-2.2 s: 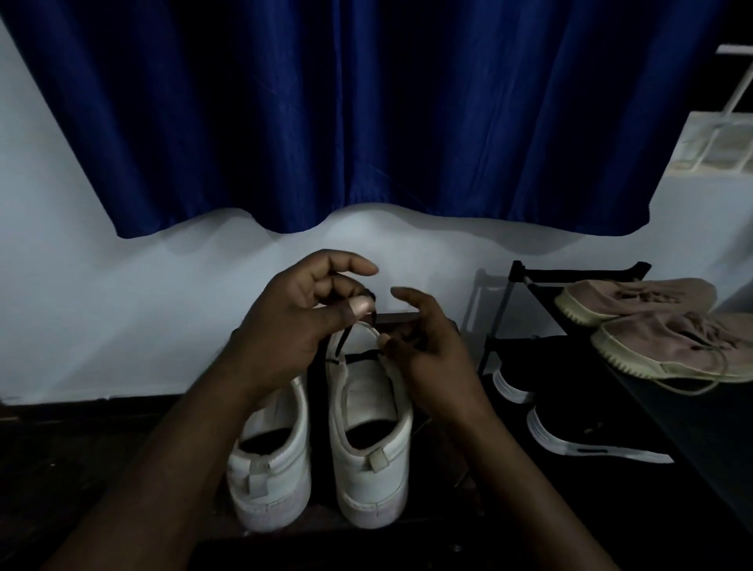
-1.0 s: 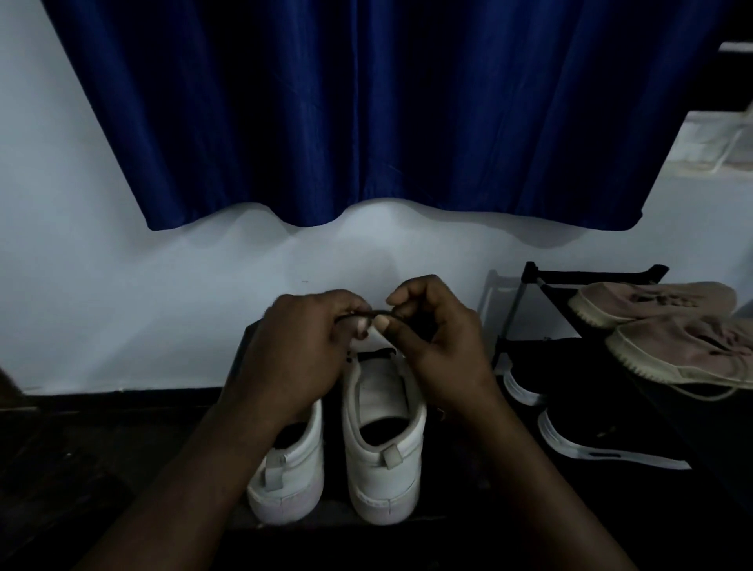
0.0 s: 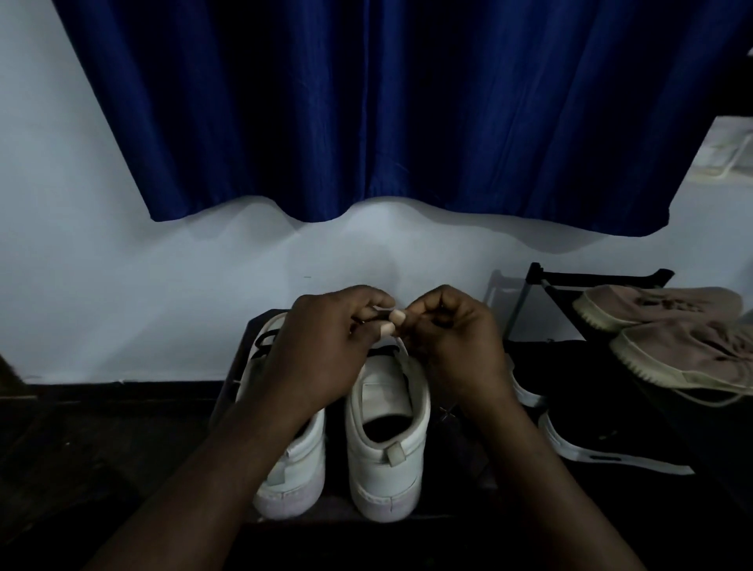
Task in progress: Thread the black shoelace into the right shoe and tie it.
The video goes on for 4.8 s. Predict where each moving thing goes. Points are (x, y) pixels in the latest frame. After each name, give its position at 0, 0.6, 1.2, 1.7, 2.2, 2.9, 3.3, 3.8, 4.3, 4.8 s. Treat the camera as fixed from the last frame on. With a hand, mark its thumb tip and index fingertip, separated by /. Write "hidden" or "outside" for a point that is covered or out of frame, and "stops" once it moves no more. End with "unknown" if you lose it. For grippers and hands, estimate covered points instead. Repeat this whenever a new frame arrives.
black shoelace: (386, 313) (388, 337) (397, 346) (398, 353) (396, 356) (410, 344) (409, 344) (402, 356) (441, 319) (414, 354)
left hand: (387, 321)/(395, 302) (379, 331)/(382, 331) (389, 338)/(389, 340) (390, 341)/(389, 346) (381, 342)/(382, 350) (391, 344)/(390, 343) (394, 343)/(389, 339) (389, 345)/(382, 343) stops
right hand: (395, 311)/(406, 318) (394, 321)/(398, 329) (425, 353)/(422, 367) (431, 357)/(417, 360) (422, 337)/(408, 351) (434, 333)/(425, 341) (434, 320)/(428, 328) (425, 358)/(415, 364) (467, 305)/(453, 308) (428, 326)/(428, 340)

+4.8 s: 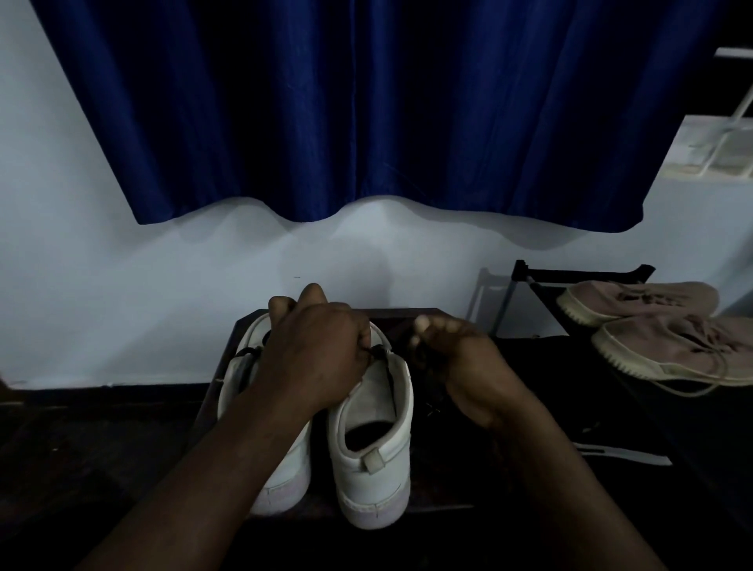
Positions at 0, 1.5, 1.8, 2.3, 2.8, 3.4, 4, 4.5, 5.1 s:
black shoelace: (398, 350) (412, 311) (381, 349) (345, 355) (342, 357) (342, 359) (342, 356) (354, 346) (324, 347)
left hand: (369, 339)/(367, 335) (363, 322)/(352, 331) (400, 373)/(351, 371) (326, 361)/(328, 365) (322, 373)/(341, 366) (322, 374)/(340, 361) (332, 350)/(333, 364) (344, 350)/(351, 347) (294, 335)/(308, 321)
right hand: (412, 322)/(411, 336) (435, 300)/(424, 311) (395, 325)/(416, 315) (357, 359)/(343, 356) (358, 362)/(338, 357) (356, 366)/(354, 350) (352, 366)/(361, 355) (365, 359)/(369, 351) (355, 356)/(359, 347)

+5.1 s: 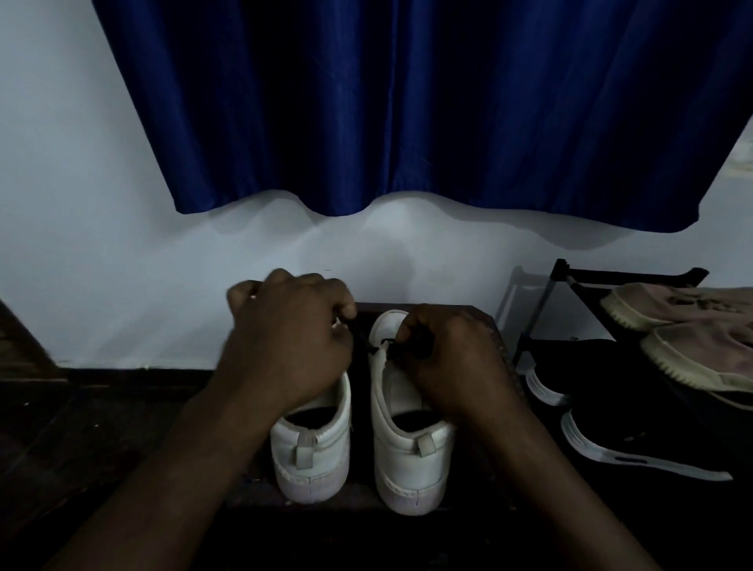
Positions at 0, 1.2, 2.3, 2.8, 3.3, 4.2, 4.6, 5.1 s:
white sneaker: (411, 417) (420, 400) (425, 389) (420, 394) (416, 394) (409, 390) (407, 391) (421, 403)
black shoelace: (366, 340) (412, 331) (401, 313) (422, 326) (398, 328) (409, 328) (408, 329) (409, 340)
left hand: (337, 326)/(352, 313) (386, 332)/(396, 335) (334, 280)/(344, 277) (394, 336)/(395, 341) (312, 313)/(304, 317) (334, 323)/(346, 328) (371, 306)/(354, 334) (382, 329)/(375, 341)
right hand: (396, 351)/(401, 341) (454, 339)/(452, 332) (464, 345)/(467, 348) (453, 339)/(453, 346) (451, 341)/(451, 347) (451, 341)/(444, 342) (441, 340)/(436, 340) (447, 340)/(439, 339)

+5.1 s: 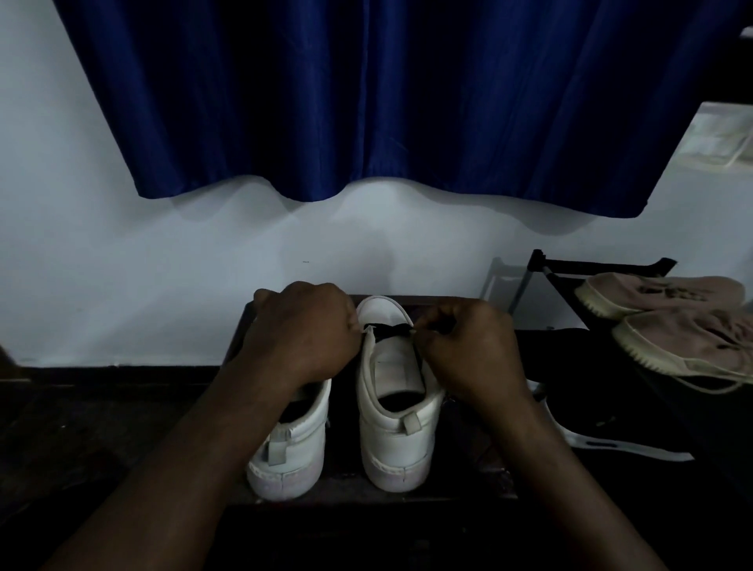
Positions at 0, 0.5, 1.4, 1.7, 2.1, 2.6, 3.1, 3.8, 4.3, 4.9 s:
black shoelace: (385, 331) (380, 329) (377, 272) (388, 294) (395, 286) (381, 298) (388, 278) (387, 316) (409, 328) (416, 334)
left hand: (357, 321)/(351, 333) (354, 318)/(356, 332) (344, 224)/(349, 258) (381, 262)/(378, 286) (361, 255)/(375, 268) (369, 286)/(372, 274) (346, 249)/(358, 249) (387, 275)/(389, 275) (398, 326)/(407, 329) (404, 322)/(402, 328)
right hand: (424, 331)/(415, 330) (416, 333)/(404, 313) (412, 306)/(410, 300) (388, 307)/(387, 268) (425, 296)/(432, 290) (385, 304)/(389, 259) (428, 300)/(420, 304) (420, 304)/(431, 313) (436, 344)/(428, 343) (442, 348)/(427, 339)

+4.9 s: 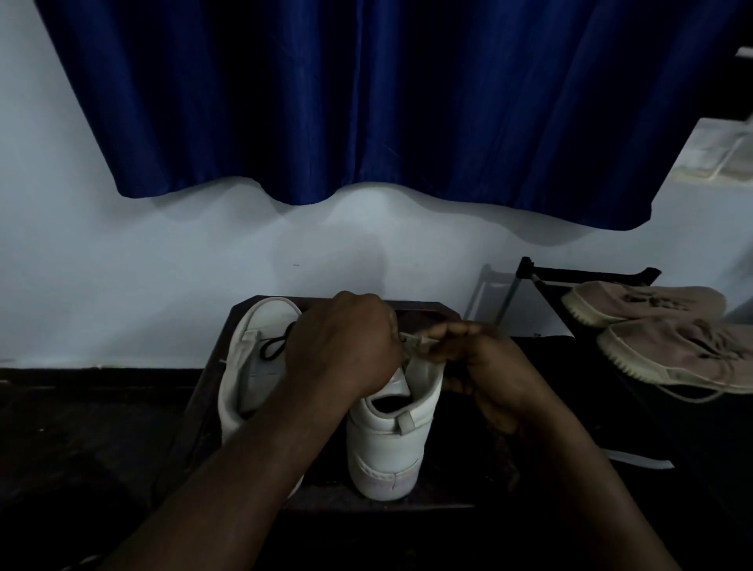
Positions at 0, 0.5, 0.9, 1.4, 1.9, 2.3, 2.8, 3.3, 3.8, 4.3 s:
black shoelace: (402, 340) (404, 340) (418, 328) (394, 339) (474, 300) (390, 337) (475, 306) (391, 338) (455, 326) (438, 327)
left hand: (390, 328)/(389, 334) (384, 331)/(385, 335) (388, 333)/(392, 325) (377, 328)/(379, 321) (366, 324)/(370, 310) (359, 327)/(373, 301) (361, 325)/(376, 291) (366, 332)/(380, 297) (378, 327)/(380, 327) (393, 334)/(387, 336)
right hand: (429, 355)/(413, 345) (421, 347)/(409, 348) (448, 324)/(441, 321) (420, 346)/(402, 337) (533, 271)/(554, 264) (421, 342)/(404, 339) (539, 273)/(554, 276) (412, 329)/(399, 336) (466, 274)/(462, 318) (450, 278)/(451, 331)

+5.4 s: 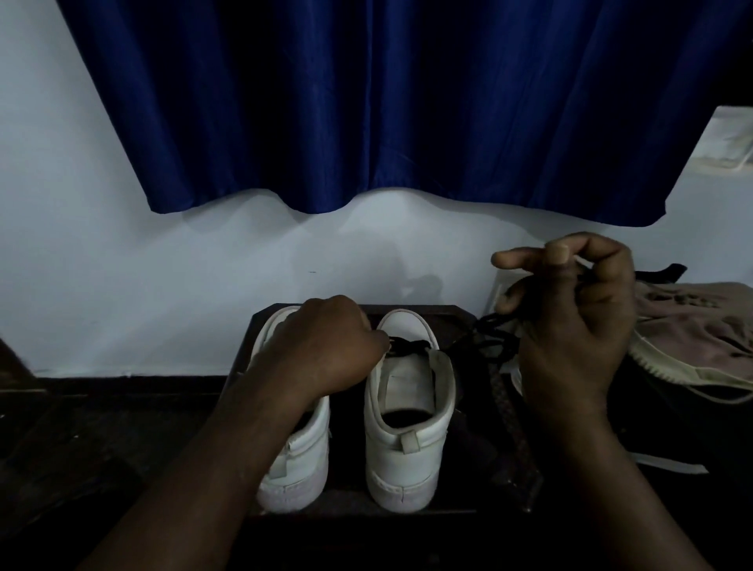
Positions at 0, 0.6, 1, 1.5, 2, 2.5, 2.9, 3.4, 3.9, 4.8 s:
black shoelace: (476, 336) (414, 346) (392, 339) (390, 341) (391, 347) (388, 345) (388, 346) (391, 345) (391, 341) (400, 341)
left hand: (385, 331)/(365, 355) (394, 346)/(371, 361) (366, 349)/(369, 359) (367, 352)/(364, 364) (372, 352)/(370, 361) (369, 358)/(377, 352) (363, 349)/(367, 356) (369, 357)/(386, 346) (325, 326)/(336, 324) (370, 360)/(393, 336)
right hand: (561, 243)/(553, 250) (449, 307)/(419, 306) (405, 330)/(406, 326) (395, 349)/(390, 343) (398, 359)/(388, 362) (385, 359)/(397, 341) (383, 363)/(389, 344) (394, 362)/(391, 349) (416, 349)/(405, 337) (428, 341)/(429, 328)

